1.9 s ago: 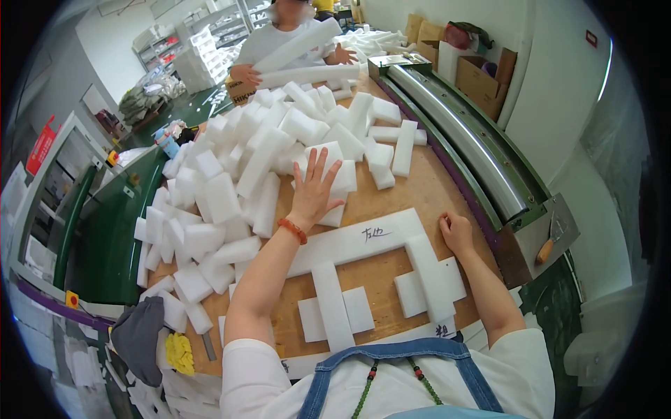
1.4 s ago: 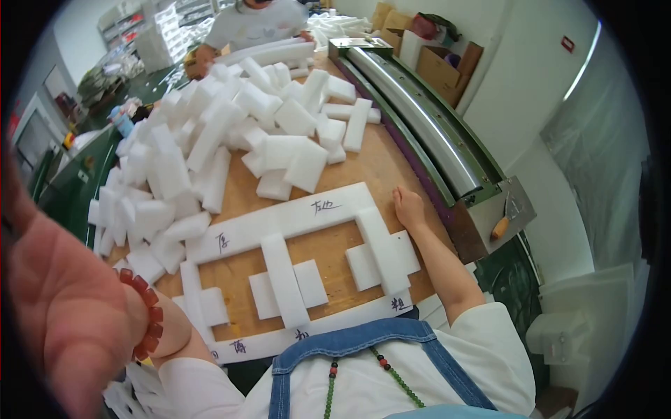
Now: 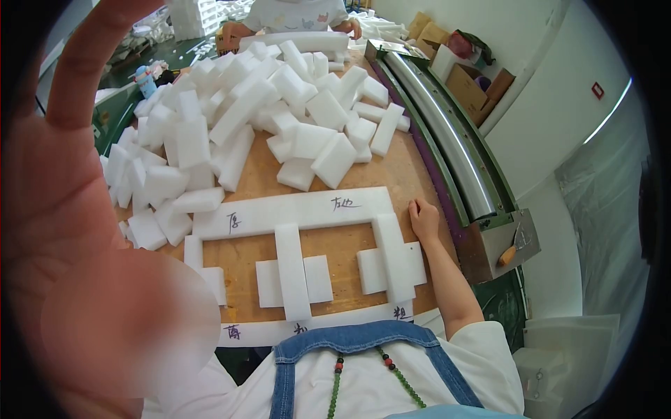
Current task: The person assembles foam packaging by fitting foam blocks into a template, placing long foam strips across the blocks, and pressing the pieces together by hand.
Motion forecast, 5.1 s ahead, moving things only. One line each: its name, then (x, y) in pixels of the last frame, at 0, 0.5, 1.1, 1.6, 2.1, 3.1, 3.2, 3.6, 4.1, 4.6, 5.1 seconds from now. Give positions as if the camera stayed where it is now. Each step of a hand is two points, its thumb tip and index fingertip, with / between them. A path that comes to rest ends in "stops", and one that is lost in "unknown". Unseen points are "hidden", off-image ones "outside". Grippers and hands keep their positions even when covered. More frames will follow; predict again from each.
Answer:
small white foam block: (198, 200) (198, 200) (198, 200) (198, 200) (198, 200) (198, 200) (198, 200) (198, 200) (198, 200) (207, 192) (190, 182)

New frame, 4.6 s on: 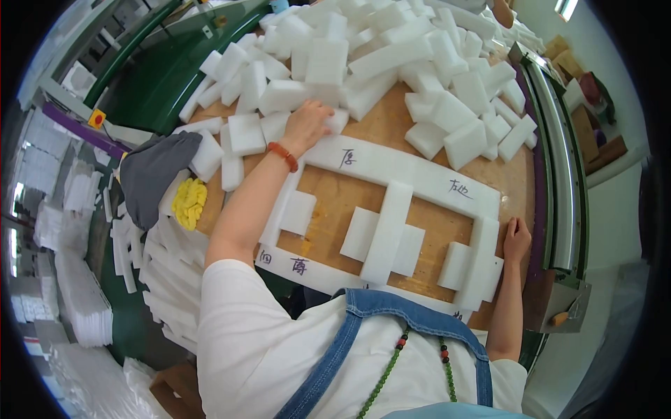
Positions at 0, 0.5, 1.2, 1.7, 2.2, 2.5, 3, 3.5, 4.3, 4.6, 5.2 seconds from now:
small white foam block: (328, 118) (312, 103) (319, 104) (319, 104) (319, 104) (319, 104) (319, 104) (319, 104) hidden hidden hidden
left hand: (321, 129)/(329, 115) (296, 113)/(309, 103) (287, 165)/(292, 143) (344, 199)/(351, 167) (390, 239)/(397, 207) (390, 240)/(398, 207) (439, 246)/(457, 229) (485, 245)/(485, 235) (469, 315)/(498, 279) (476, 319)/(499, 284) (478, 313)/(500, 282)
right hand: (514, 220)/(512, 222) (513, 219)/(513, 220) (513, 219)/(514, 220) (509, 231)/(510, 225) (499, 294)/(504, 285) (500, 300)/(504, 294) (475, 307)/(480, 304) (477, 308)/(480, 306) (442, 358)/(440, 357) (421, 360)/(418, 359) (440, 301)/(442, 303)

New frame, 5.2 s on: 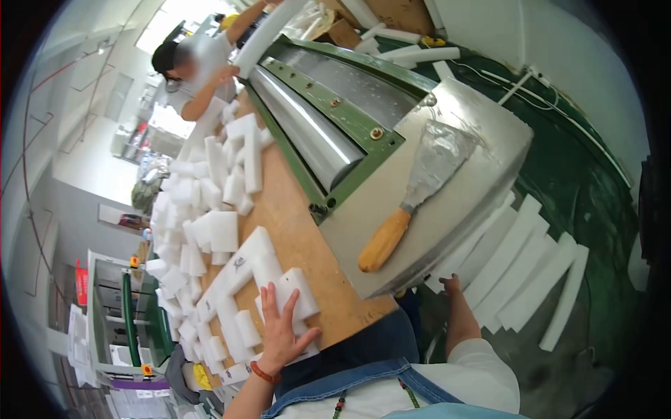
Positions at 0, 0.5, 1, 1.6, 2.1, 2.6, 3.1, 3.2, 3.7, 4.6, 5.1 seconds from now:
thick long white foam strip: (474, 237) (474, 241) (469, 246) (522, 276) (472, 266) (198, 270) (157, 292) (150, 294) (147, 336) (212, 321) (220, 312)
thin long white foam strip: hidden hidden hidden hidden hidden (247, 405) (247, 405) (247, 405) (244, 404) (155, 401) (205, 360)
left hand: (319, 327)/(294, 291) (321, 328)/(299, 291) (320, 326)/(300, 289) (312, 333)/(280, 296) (199, 393)/(176, 381) (278, 416)/(279, 414) (264, 411)/(266, 411) (263, 409)/(266, 409) (255, 408)/(259, 408) outside (183, 389)/(175, 378)
right hand: (437, 280)/(450, 274) (440, 259)/(449, 259) (449, 255)/(457, 258) (502, 265)/(511, 262) (489, 378)/(546, 273) (186, 287)/(159, 252) (147, 302)/(129, 275) (138, 307)/(122, 279) (134, 338)/(127, 318) (225, 323)/(204, 310) (218, 329)/(202, 299)

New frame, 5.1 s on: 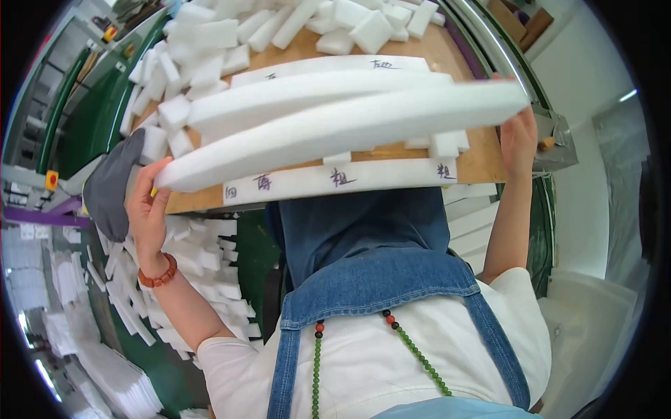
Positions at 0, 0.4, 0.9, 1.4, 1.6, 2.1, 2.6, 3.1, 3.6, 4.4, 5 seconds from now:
thick long white foam strip: (315, 92) (315, 92) (334, 86) (328, 91) (328, 88) (336, 102) stops
thin long white foam strip: (341, 128) (336, 117) (335, 109) (326, 104) (325, 102) (332, 105) (470, 13) (579, 85) (568, 84) (441, 39) (557, 70)
left hand: (165, 192)/(165, 161) (199, 152)/(193, 116) (224, 135)/(202, 95) (228, 138)/(205, 99) (228, 134)/(204, 96) (213, 144)/(179, 107) (342, 15)/outside (532, 56)/(534, 46) (522, 63)/(523, 54) (341, 28)/(344, 14) (518, 55)/(519, 47)
right hand: (502, 109)/(502, 79) (467, 137)/(473, 102) (453, 116)/(461, 79) (443, 114)/(452, 74) (440, 111)/(450, 71) (452, 111)/(474, 76) (566, 85)/(574, 71) (618, 138)/(620, 129) (609, 131)/(610, 121) (522, 65)/(520, 54) (589, 99)/(588, 94)

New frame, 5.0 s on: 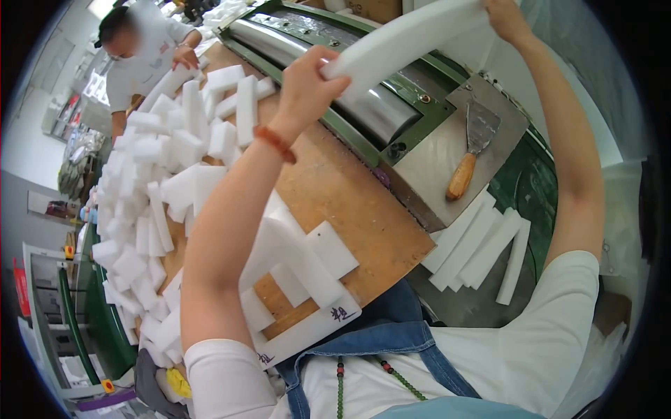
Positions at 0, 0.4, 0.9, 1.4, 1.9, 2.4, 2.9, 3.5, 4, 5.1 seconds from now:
thin long white foam strip: (411, 38) (411, 46) (306, 121) (201, 207) (223, 352) (240, 348) (242, 344) (227, 356) stops
left hand: (340, 83)/(335, 65) (346, 87)/(342, 71) (221, 203)/(214, 186) (138, 287)/(126, 265) (168, 391)/(153, 379) (180, 388)/(165, 378) unknown
right hand: (489, 10)/(483, 4) (498, 19)/(484, 4) (426, 56)/(403, 39) (356, 98)/(326, 81) (314, 298)/(288, 290) (327, 303)/(309, 292) (327, 303)/(308, 292) (330, 293)/(314, 276) (333, 290)/(317, 272) (326, 297)/(311, 280)

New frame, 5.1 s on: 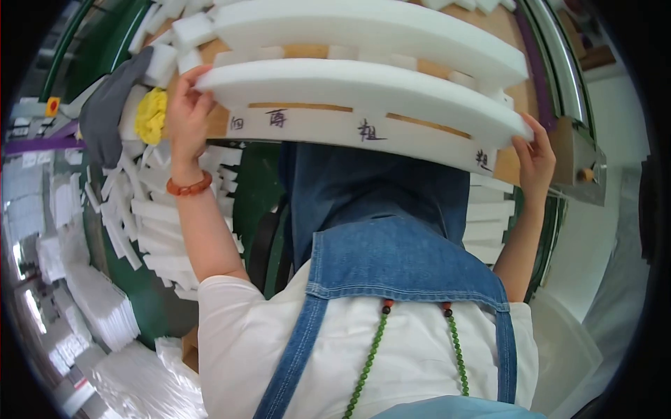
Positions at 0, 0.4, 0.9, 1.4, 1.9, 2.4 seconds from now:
thin long white foam strip: (367, 86) (371, 90) (368, 86) (365, 88) (369, 91) (391, 98)
left hand: (209, 95)/(210, 68) (213, 93)/(210, 68) (214, 96)/(210, 73) (202, 82)/(202, 65) (209, 85)/(212, 72) (208, 86)/(218, 76)
right hand: (513, 139)/(520, 117) (512, 140)/(520, 120) (511, 143)/(521, 121) (421, 120)/(429, 60) (389, 127)/(388, 69) (396, 115)/(399, 67)

